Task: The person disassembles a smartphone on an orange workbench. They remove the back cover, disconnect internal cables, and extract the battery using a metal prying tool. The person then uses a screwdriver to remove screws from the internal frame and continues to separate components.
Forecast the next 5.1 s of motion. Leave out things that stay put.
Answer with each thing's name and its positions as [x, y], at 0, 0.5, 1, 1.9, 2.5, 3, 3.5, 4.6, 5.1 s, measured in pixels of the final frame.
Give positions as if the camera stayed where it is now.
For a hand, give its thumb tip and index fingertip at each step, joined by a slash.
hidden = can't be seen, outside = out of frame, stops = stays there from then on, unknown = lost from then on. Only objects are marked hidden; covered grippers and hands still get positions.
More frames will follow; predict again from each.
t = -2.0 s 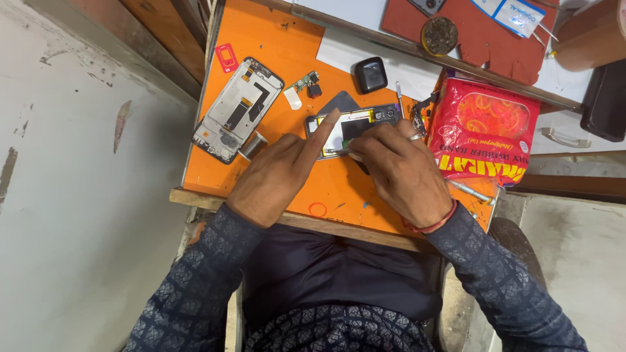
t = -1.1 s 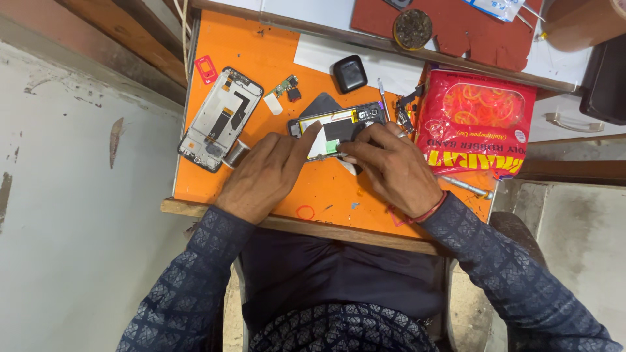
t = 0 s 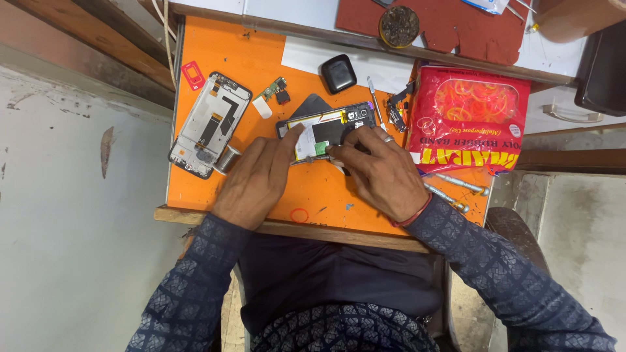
purple smartphone with exposed back: [327, 133] [329, 131] [329, 132] [327, 125] [344, 140] [331, 136] [311, 144] [320, 137] [347, 162]
silver precision screwdriver: [334, 161] [327, 158] [328, 159] [339, 197] [362, 203] stops
left hand: [278, 162]/[293, 124] [292, 159]/[281, 112] [300, 159]/[269, 107] [319, 158]/[305, 91] [340, 148]/[312, 92] [334, 128]/[323, 92] [304, 116]/[314, 95] [327, 131]/[323, 107] [359, 153]/[354, 123]
right hand: [353, 168]/[332, 150] [351, 167]/[332, 149] [342, 166]/[333, 150] [349, 196]/[342, 187] [362, 162]/[379, 135] [363, 160]/[357, 146] [491, 97]/[493, 81] [467, 308]/[454, 293] [437, 332]/[443, 308]

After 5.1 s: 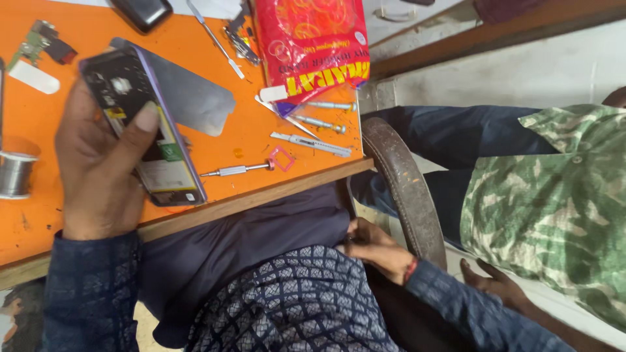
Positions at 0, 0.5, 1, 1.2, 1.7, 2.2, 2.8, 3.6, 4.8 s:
purple smartphone with exposed back: [145, 127] [238, 170] [236, 175] [240, 178] [237, 188] [251, 288] [257, 293] [258, 293] [83, 118]
bunch of keys: hidden [315, 221] [312, 220] [312, 224] [314, 228] [311, 237] [299, 251] [297, 255] [290, 212]
left hand: [153, 109]/[130, 67] [257, 166]/[234, 101] [254, 172]/[232, 109] [259, 172]/[235, 111] [254, 183]/[234, 118] [261, 267]/[268, 225] [272, 270]/[279, 254] [273, 271]/[279, 255] [93, 89]/[42, 30]
right hand: [341, 253]/[342, 228] [332, 234]/[336, 214] [330, 222]/[336, 209] [327, 221]/[311, 208] [323, 227]/[322, 215] [331, 240]/[327, 231] [315, 259]/[314, 255] [315, 268]/[312, 261] [194, 102]/[188, 71]

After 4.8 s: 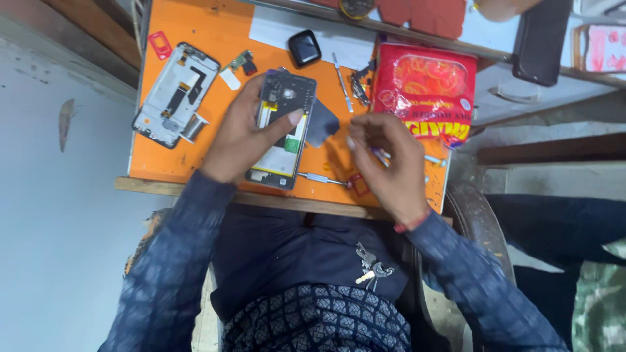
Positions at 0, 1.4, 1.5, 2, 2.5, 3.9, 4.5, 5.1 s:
purple smartphone with exposed back: [282, 130] [289, 124] [291, 124] [290, 123] [288, 124] [300, 77] [269, 88] [269, 89]
small SIM card tray: hidden hidden hidden [327, 100] [326, 104] hidden [314, 103] [314, 103]
left hand: [300, 115]/[286, 76] [307, 116]/[297, 71] [306, 116]/[297, 72] [308, 115]/[299, 72] [305, 112]/[296, 69] [255, 62]/[255, 41] [292, 90]/[229, 18] [292, 92]/[238, 26]
right hand: [353, 141]/[360, 121] [330, 105]/[329, 92] [331, 104]/[331, 96] [331, 105]/[329, 98] [333, 103]/[327, 96] [332, 117]/[331, 102] [319, 135]/[314, 125] [317, 139]/[309, 127]

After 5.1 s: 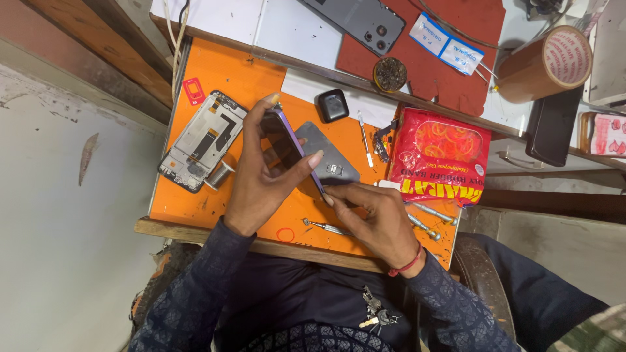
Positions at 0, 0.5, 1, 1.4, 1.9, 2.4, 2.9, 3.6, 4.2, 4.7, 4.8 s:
purple smartphone with exposed back: [293, 154] [297, 157] [295, 160] [309, 162] [313, 157] [322, 169] [333, 167] [331, 141] [282, 155] [290, 154] [292, 152]
left hand: [315, 160]/[271, 99] [318, 163]/[279, 103] [320, 166]/[286, 109] [315, 184]/[299, 113] [318, 189]/[303, 121] [328, 195]/[315, 121] [331, 204]/[325, 123] [333, 171]/[263, 82] [289, 145]/[243, 101] [315, 154]/[268, 94] [319, 156]/[277, 96]
right hand: [334, 203]/[327, 190] [332, 201]/[327, 190] [326, 196]/[325, 186] [323, 173]/[324, 158] [320, 157]/[323, 142] [349, 182]/[339, 157] [356, 170]/[347, 156] [382, 138]/[376, 125] [325, 205]/[325, 193] [320, 202]/[323, 187] [322, 195]/[322, 178]

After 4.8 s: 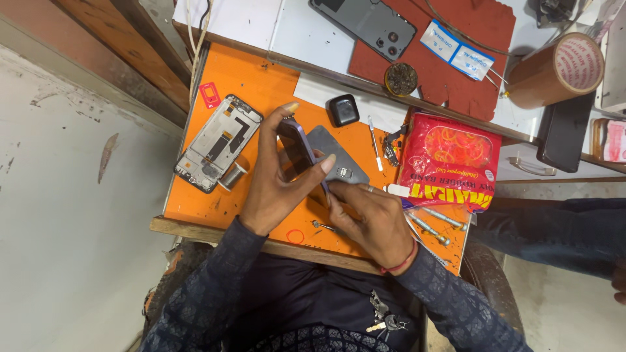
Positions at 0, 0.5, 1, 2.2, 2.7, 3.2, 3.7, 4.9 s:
purple smartphone with exposed back: [303, 161] [311, 166] [320, 174] [336, 182] [337, 186] [346, 191] [343, 190] [323, 164]
left hand: [330, 165]/[291, 108] [312, 181]/[303, 127] [332, 197]/[312, 140] [346, 212]/[329, 135] [344, 216]/[322, 135] [347, 220]/[332, 142] [347, 219]/[327, 139] [336, 184]/[265, 104]
right hand: [331, 203]/[332, 186] [333, 188]/[338, 172] [333, 179]/[331, 151] [353, 179]/[344, 167] [339, 162]/[349, 169] [351, 175]/[347, 175] [355, 183]/[341, 175] [384, 196]/[384, 207]

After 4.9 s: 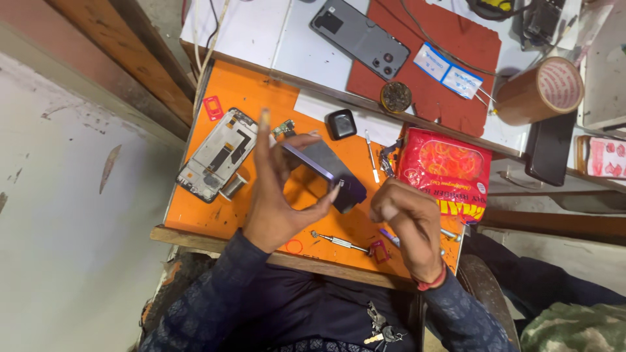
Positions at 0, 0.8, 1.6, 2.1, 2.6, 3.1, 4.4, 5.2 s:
purple smartphone with exposed back: [321, 174] [341, 196] [343, 197] [297, 166] [298, 170] [298, 171] [286, 178] [290, 168]
left hand: [334, 193]/[263, 115] [338, 221]/[344, 158] [336, 217]/[337, 156] [290, 161]/[243, 122] [312, 183]/[255, 124] [310, 183]/[253, 124] [281, 187]/[279, 126] [257, 164]/[283, 124]
right hand: [382, 205]/[382, 216] [360, 213]/[355, 205] [362, 206]/[352, 194] [361, 215]/[341, 192] [341, 224]/[339, 201] [342, 218]/[340, 195] [332, 227]/[344, 212] [356, 218]/[352, 207]

